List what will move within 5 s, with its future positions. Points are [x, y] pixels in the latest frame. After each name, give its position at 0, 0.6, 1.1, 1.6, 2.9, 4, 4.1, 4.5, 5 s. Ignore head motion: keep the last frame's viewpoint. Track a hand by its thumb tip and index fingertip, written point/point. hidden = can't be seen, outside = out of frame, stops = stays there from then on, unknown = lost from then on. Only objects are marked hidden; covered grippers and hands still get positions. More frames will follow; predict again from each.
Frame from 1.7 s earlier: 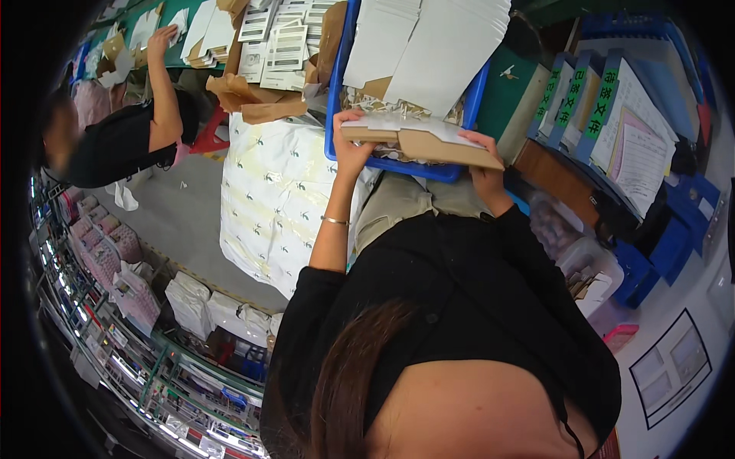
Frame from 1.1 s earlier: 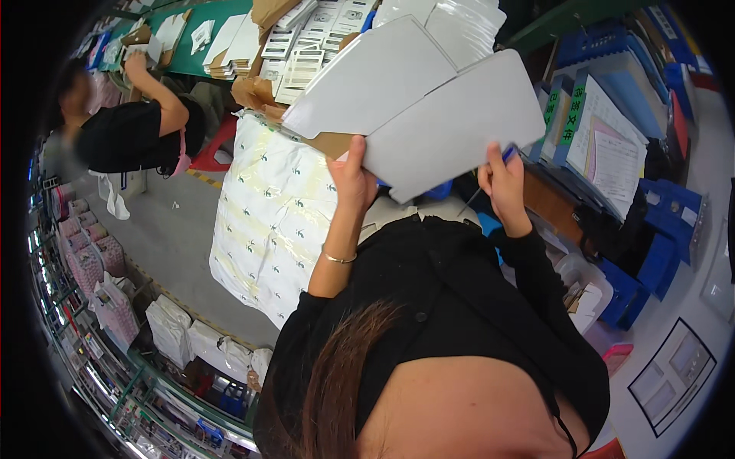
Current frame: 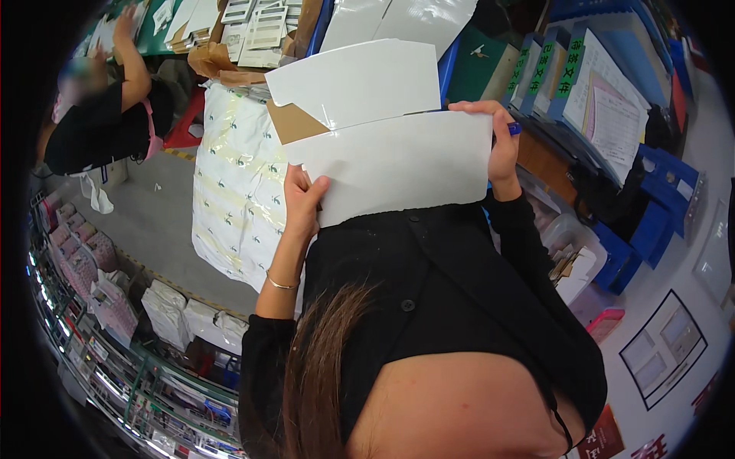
stack of flat white carton blanks: [379, 130] [347, 109] [341, 121] [341, 121] [347, 119] [342, 115] [341, 114] [113, 104] [188, 3]
blue-handled screwdriver: [513, 129] [478, 127] [457, 127] [443, 116] [443, 134] [457, 118] [468, 120] [512, 136] [513, 148]
left hand: [325, 177]/[319, 161] [333, 154]/[322, 152] [329, 152]/[321, 155] [329, 152]/[320, 155] [332, 150]/[322, 153] [335, 146]/[328, 147] [333, 147]/[325, 147] [143, 136]/[141, 141] [203, 10]/[193, 31]
right hand: [493, 111]/[464, 108] [480, 73]/[467, 70] [446, 112]/[448, 124] [429, 108]/[439, 123] [434, 120]/[442, 133] [453, 108]/[454, 115] [458, 106]/[459, 112] [530, 124]/[519, 132] [527, 130]/[516, 141]

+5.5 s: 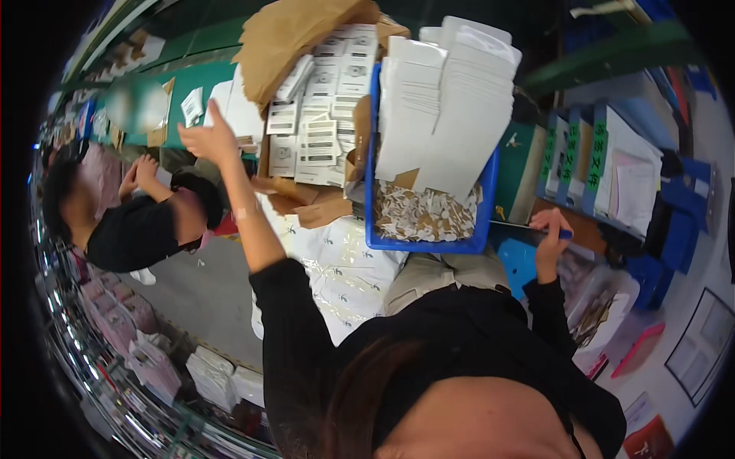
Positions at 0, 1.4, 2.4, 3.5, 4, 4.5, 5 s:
stack of flat white carton blanks: [436, 138] [449, 216] [404, 199] [442, 265] [451, 260] [400, 228] [399, 233]
blue-handled screwdriver: [542, 229] hidden [543, 212] [535, 248] [520, 252] [539, 218] [494, 230]
left hand: [213, 104]/[175, 134] [409, 213]/[392, 196] [402, 244]/[390, 235] [419, 289]/[402, 282] [422, 273]/[405, 275] [387, 251]/[378, 259] [386, 253]/[379, 265]
right hand: [552, 211]/[542, 221] [487, 222]/[491, 208] [534, 199]/[532, 176] [518, 245]/[508, 219] [515, 243]/[503, 227] [526, 206]/[519, 206] [490, 219]/[485, 232]

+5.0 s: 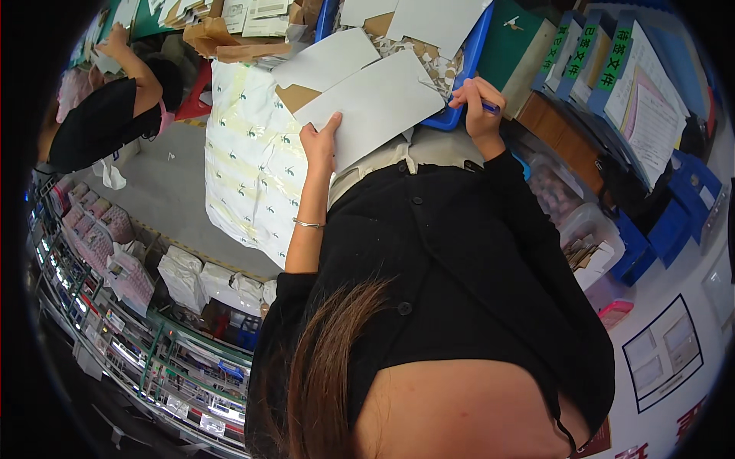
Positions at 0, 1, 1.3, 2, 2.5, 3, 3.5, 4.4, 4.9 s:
stack of flat white carton blanks: [354, 92] [363, 87] [365, 87] [361, 84] [359, 84] [364, 76] [358, 59] [383, 64] [367, 80]
blue-handled screwdriver: [471, 101] [484, 108] [469, 112] [452, 72] [449, 87] [523, 101] [536, 110] [632, 184] [547, 92]
left hand: [336, 114]/[327, 129] [344, 116]/[331, 132] [344, 108]/[334, 124] [345, 106]/[335, 120] [342, 107]/[334, 120] [337, 111]/[333, 118] [327, 106]/[325, 108] [343, 114]/[343, 112] [336, 136]/[323, 119]
right hand: [467, 86]/[459, 101] [479, 93]/[472, 109] [465, 99]/[459, 117] [451, 62]/[445, 80] [450, 75]/[444, 90] [559, 105]/[533, 112] [551, 101]/[526, 107] [652, 170]/[636, 147] [519, 80]/[499, 72]

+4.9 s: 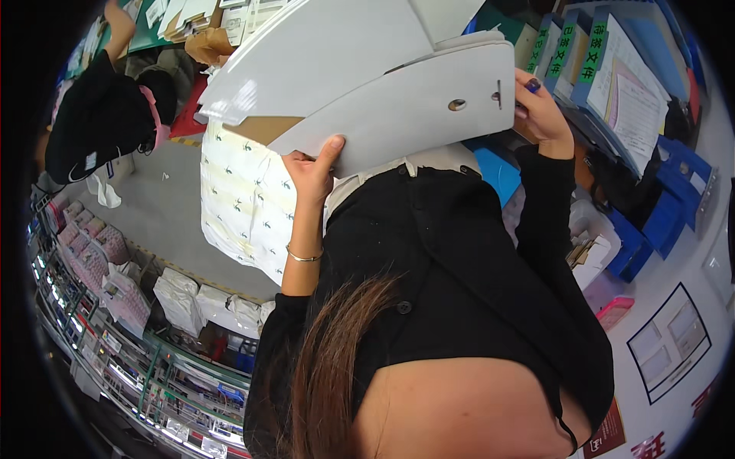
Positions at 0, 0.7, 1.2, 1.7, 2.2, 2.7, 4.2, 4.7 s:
stack of flat white carton blanks: [362, 86] [183, 121] outside [185, 3] stops
stack of flat white carton blanks: hidden outside outside outside [411, 6] [406, 65] [359, 99] [356, 90]
blue-handled screwdriver: [531, 86] [529, 83] [529, 82] [509, 32] [481, 24] hidden [476, 104] [462, 89]
left hand: [333, 139]/[320, 124] [190, 149]/[200, 167] [192, 3]/[187, 20] outside [378, 12]/outside [367, 65]/[343, 43] [351, 124]/[337, 126] [355, 122]/[341, 122]
right hand: [504, 77]/[484, 72] [511, 63]/[503, 64] [522, 70]/[511, 71] [499, 28]/[500, 26] [467, 15]/[472, 15] [457, 80]/[459, 61] [469, 93]/[470, 101] [449, 82]/[452, 89]

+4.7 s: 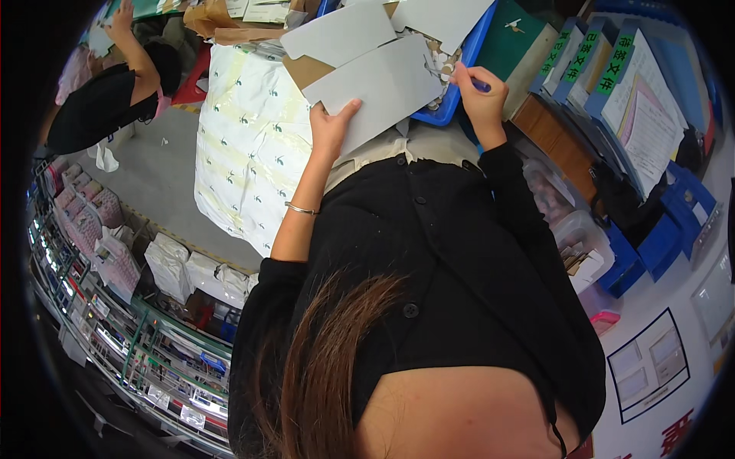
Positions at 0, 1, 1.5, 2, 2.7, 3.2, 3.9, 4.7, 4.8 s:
stack of flat white carton blanks: [359, 71] [359, 76] [361, 69] [362, 62] [405, 77] [417, 98] [237, 47] outside outside
blue-handled screwdriver: [471, 81] [465, 97] [484, 88] [472, 87] hidden hidden [474, 90] [503, 70] [510, 59]
left hand: [355, 104]/[341, 102] [349, 100]/[337, 101] [351, 98]/[338, 98] [350, 103]/[338, 101] [348, 126]/[336, 114] [365, 146]/[352, 128] [226, 114]/[225, 102] outside outside
right hand: [458, 73]/[460, 80] [465, 84]/[459, 93] [477, 69]/[472, 80] [462, 71]/[458, 79] [511, 75]/[506, 54] [508, 137]/[502, 92] [472, 90]/[471, 80] [492, 74]/[496, 67] [497, 54]/[502, 48]

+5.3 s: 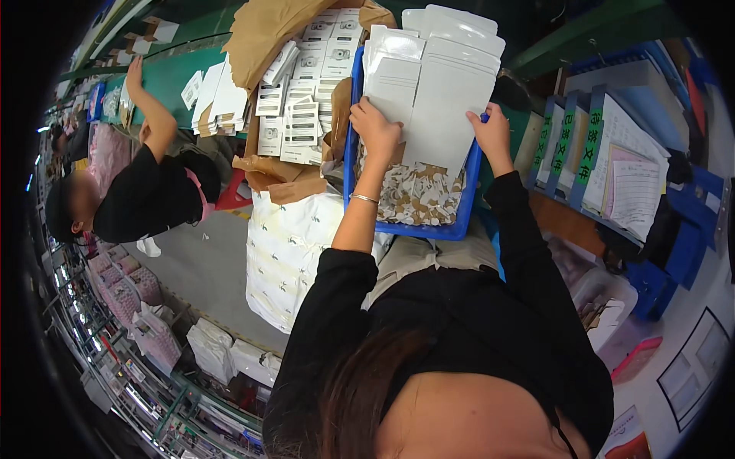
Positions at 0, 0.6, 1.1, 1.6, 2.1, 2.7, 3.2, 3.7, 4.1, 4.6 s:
stack of flat white carton blanks: [425, 115] [438, 177] [437, 159] [406, 173] [395, 215] [400, 217] [397, 214] [403, 212] [408, 212] [403, 218]
blue-handled screwdriver: [485, 117] [485, 150] [483, 180] [499, 201] [518, 226] [489, 230] [486, 240] [483, 227] [495, 253] [566, 194]
left hand: [399, 122]/[373, 100] [396, 173]/[375, 151] [389, 159]/[377, 145] [364, 241]/[371, 204] [379, 228]/[370, 230] [383, 229]/[373, 233] [383, 230]/[373, 236] [388, 231]/[378, 236] [392, 229]/[383, 235] [393, 239]/[381, 247]
right hand: [471, 113]/[487, 110] [483, 176]/[491, 163] [476, 171]/[483, 163] [498, 178]/[497, 180] [518, 204]/[508, 214] [484, 218]/[486, 229] [482, 226]/[485, 240] [476, 215]/[478, 225] [488, 233]/[490, 244] [562, 178]/[547, 184]

